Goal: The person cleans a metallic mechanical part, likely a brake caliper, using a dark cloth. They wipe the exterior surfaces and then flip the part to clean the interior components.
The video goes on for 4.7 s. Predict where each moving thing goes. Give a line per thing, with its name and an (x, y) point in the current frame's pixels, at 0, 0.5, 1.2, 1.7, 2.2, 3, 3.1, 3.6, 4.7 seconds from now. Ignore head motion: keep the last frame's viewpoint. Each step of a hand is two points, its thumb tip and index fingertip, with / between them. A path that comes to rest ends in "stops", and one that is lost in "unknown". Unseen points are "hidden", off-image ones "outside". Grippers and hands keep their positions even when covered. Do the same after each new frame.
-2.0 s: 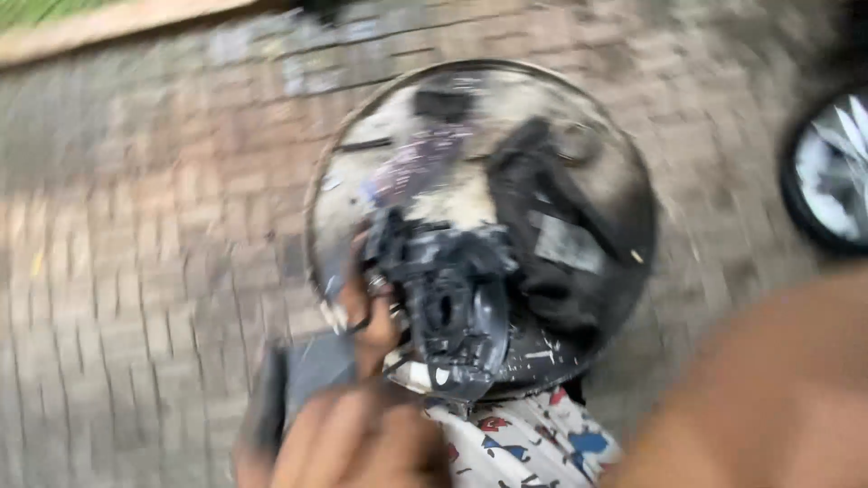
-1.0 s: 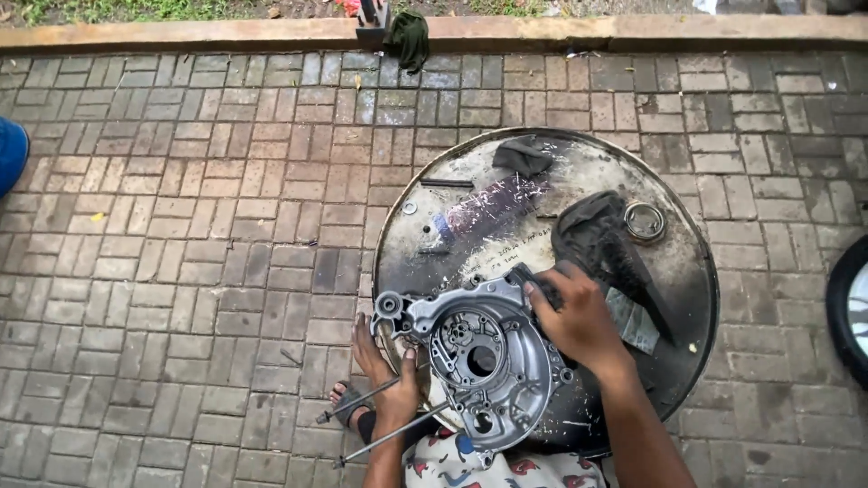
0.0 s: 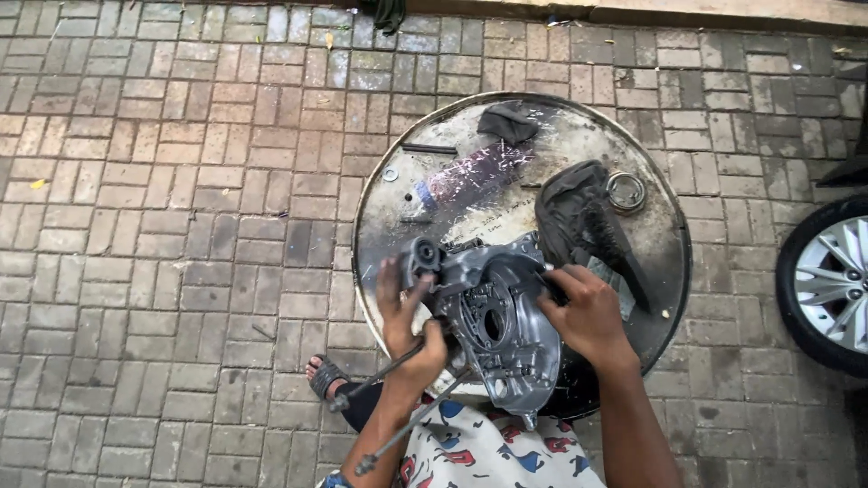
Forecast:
gray metal engine casing with long studs: (488, 320) (512, 311) (517, 313) (518, 312) (518, 312) (518, 312) (520, 309) stops
small dark scrubbing cloth: (551, 285) (558, 291) (561, 290) (565, 287) (556, 290) (549, 295) (551, 294) (538, 312) (535, 295)
left hand: (426, 316)/(429, 273) (460, 301)/(492, 265) (468, 302)/(502, 268) stops
right hand: (541, 295)/(545, 281) (549, 292)/(551, 282) (549, 293)/(552, 284) (546, 292)/(552, 288) (541, 293)/(544, 293) (533, 294)/(537, 296) (533, 296)/(536, 298) (532, 328)/(533, 329) (521, 297)/(518, 302)

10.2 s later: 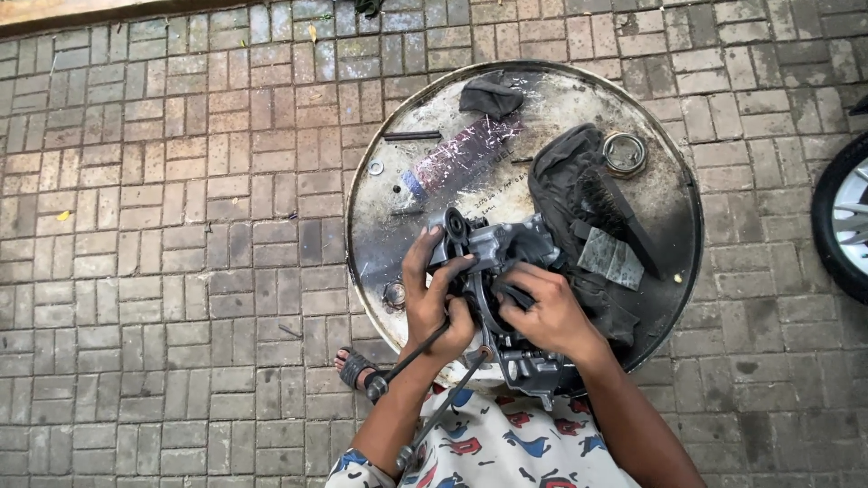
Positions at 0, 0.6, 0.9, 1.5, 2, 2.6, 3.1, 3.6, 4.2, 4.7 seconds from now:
gray metal engine casing with long studs: (502, 302) (499, 304) (494, 303) (482, 301) (474, 302) (469, 304) (474, 305) (484, 304) (494, 300) (500, 295)
small dark scrubbing cloth: (514, 293) (513, 295) (512, 295) (501, 298) (495, 300) (489, 301) (494, 298) (499, 292) (511, 285) (520, 290)
left hand: (447, 300)/(471, 262) (443, 301)/(467, 262) (437, 301)/(458, 264) (419, 297)/(438, 267) (410, 298)/(426, 268) (403, 299)/(417, 268) (412, 300)/(429, 266) (426, 296)/(449, 264) (437, 296)/(461, 261) (445, 294)/(471, 260)
right hand: (502, 294)/(496, 294) (500, 296)/(497, 295) (503, 296)/(498, 296) (491, 298)/(489, 297) (485, 301)/(484, 299) (483, 305)/(480, 301) (485, 303)/(480, 298) (495, 292)/(491, 292) (513, 299)/(496, 297) (512, 299)/(506, 298)

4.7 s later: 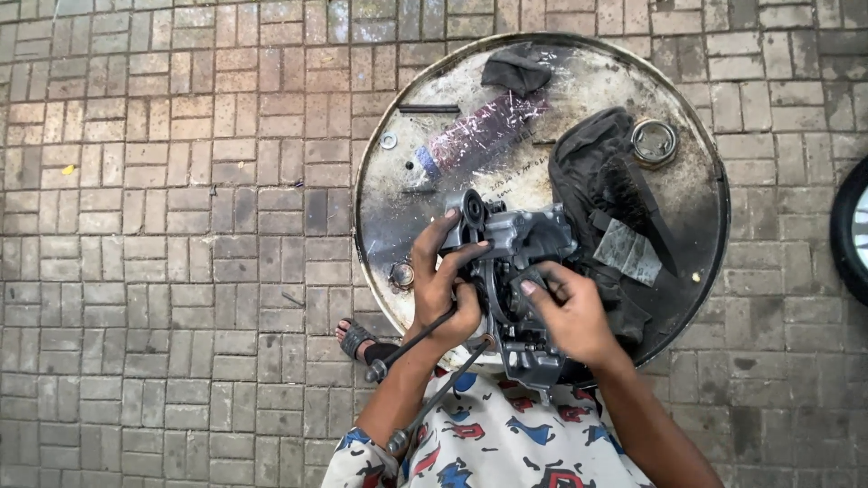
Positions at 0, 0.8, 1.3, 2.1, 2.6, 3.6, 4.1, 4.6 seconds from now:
gray metal engine casing with long studs: (514, 287) (512, 292) (512, 293) (510, 295) (505, 294) (493, 300) stops
small dark scrubbing cloth: (533, 282) (536, 283) (527, 283) (519, 270) (513, 280) (504, 273) stops
left hand: (457, 282)/(487, 249) (447, 282)/(477, 249) (448, 283)/(478, 250) (447, 281)/(476, 248) (442, 279)/(472, 248) (433, 280)/(459, 248) stops
right hand: (524, 290)/(518, 288) (515, 284)/(515, 285) (507, 283)/(508, 283) (489, 274)/(498, 285) (490, 283)/(500, 294) (475, 278)/(492, 290) (480, 293)/(498, 306) (477, 286)/(497, 296)

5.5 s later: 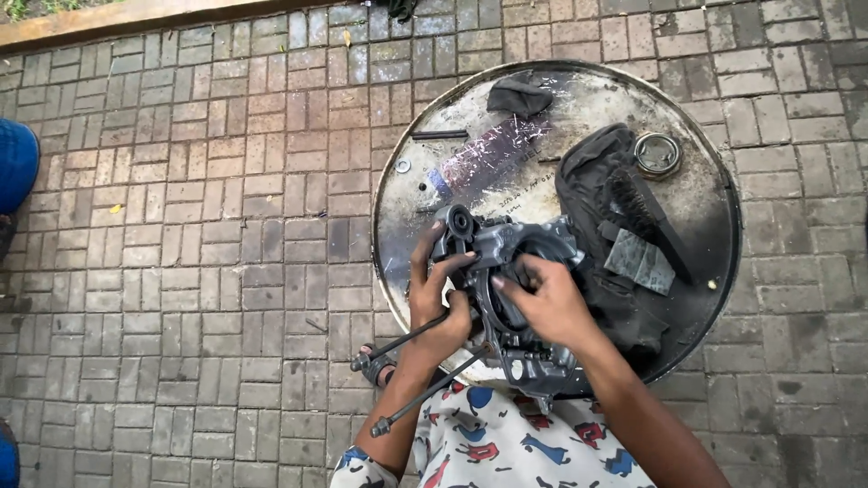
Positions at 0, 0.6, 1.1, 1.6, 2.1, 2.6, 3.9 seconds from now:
gray metal engine casing with long studs: (510, 301) (517, 296) (519, 297) (519, 292) (531, 294) (517, 290) (515, 296)
small dark scrubbing cloth: (515, 277) (527, 285) (531, 290) (533, 287) (552, 304) (554, 298) hidden
left hand: (449, 291)/(472, 256) (457, 283)/(485, 251) (457, 282)/(486, 250) (459, 266)/(495, 238) (463, 236)/(498, 204) (480, 213)/(512, 176) (513, 241)/(544, 195)
right hand: (491, 292)/(511, 304) (502, 292)/(513, 298) (509, 301)/(514, 307) (506, 296)/(514, 289) (526, 338)/(531, 328) (558, 333)/(557, 322) (527, 309)/(506, 306)

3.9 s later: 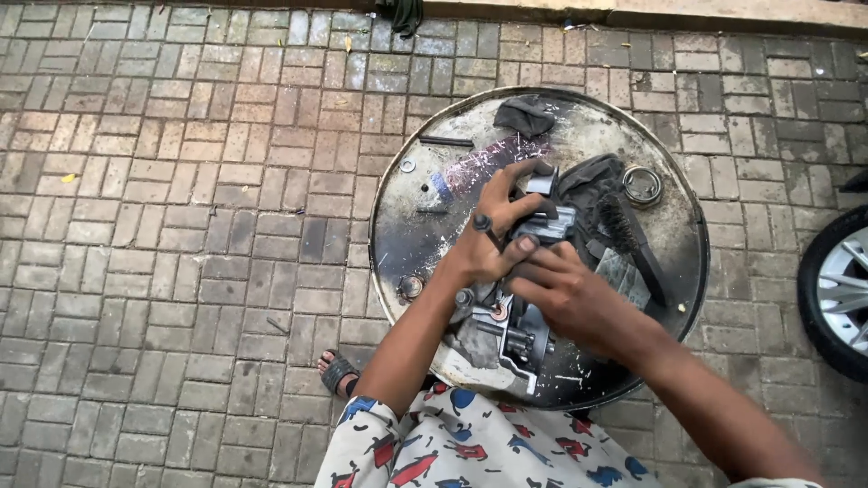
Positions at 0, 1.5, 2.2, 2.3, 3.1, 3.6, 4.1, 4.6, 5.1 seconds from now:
gray metal engine casing with long studs: (521, 290) (523, 284) (521, 285) (522, 283) (521, 295) (521, 292) (520, 289) (527, 285) (537, 284)
small dark scrubbing cloth: hidden hidden hidden hidden hidden hidden hidden (581, 270) (551, 283)
left hand: (526, 236)/(556, 199) (537, 254)/(560, 213) (538, 242)/(560, 209) (538, 242)/(560, 211) (539, 267)/(557, 222) (542, 261)/(558, 219) (541, 261)/(557, 221) (540, 264)/(562, 222) (544, 255)/(568, 223)
right hand: (528, 305)/(510, 299) (533, 292)/(498, 294) (540, 279)/(511, 285) (537, 283)/(505, 293) (534, 284)/(507, 297) (530, 292)/(508, 297) (538, 287)/(509, 297) (555, 270)/(559, 257) (526, 291)/(532, 281)

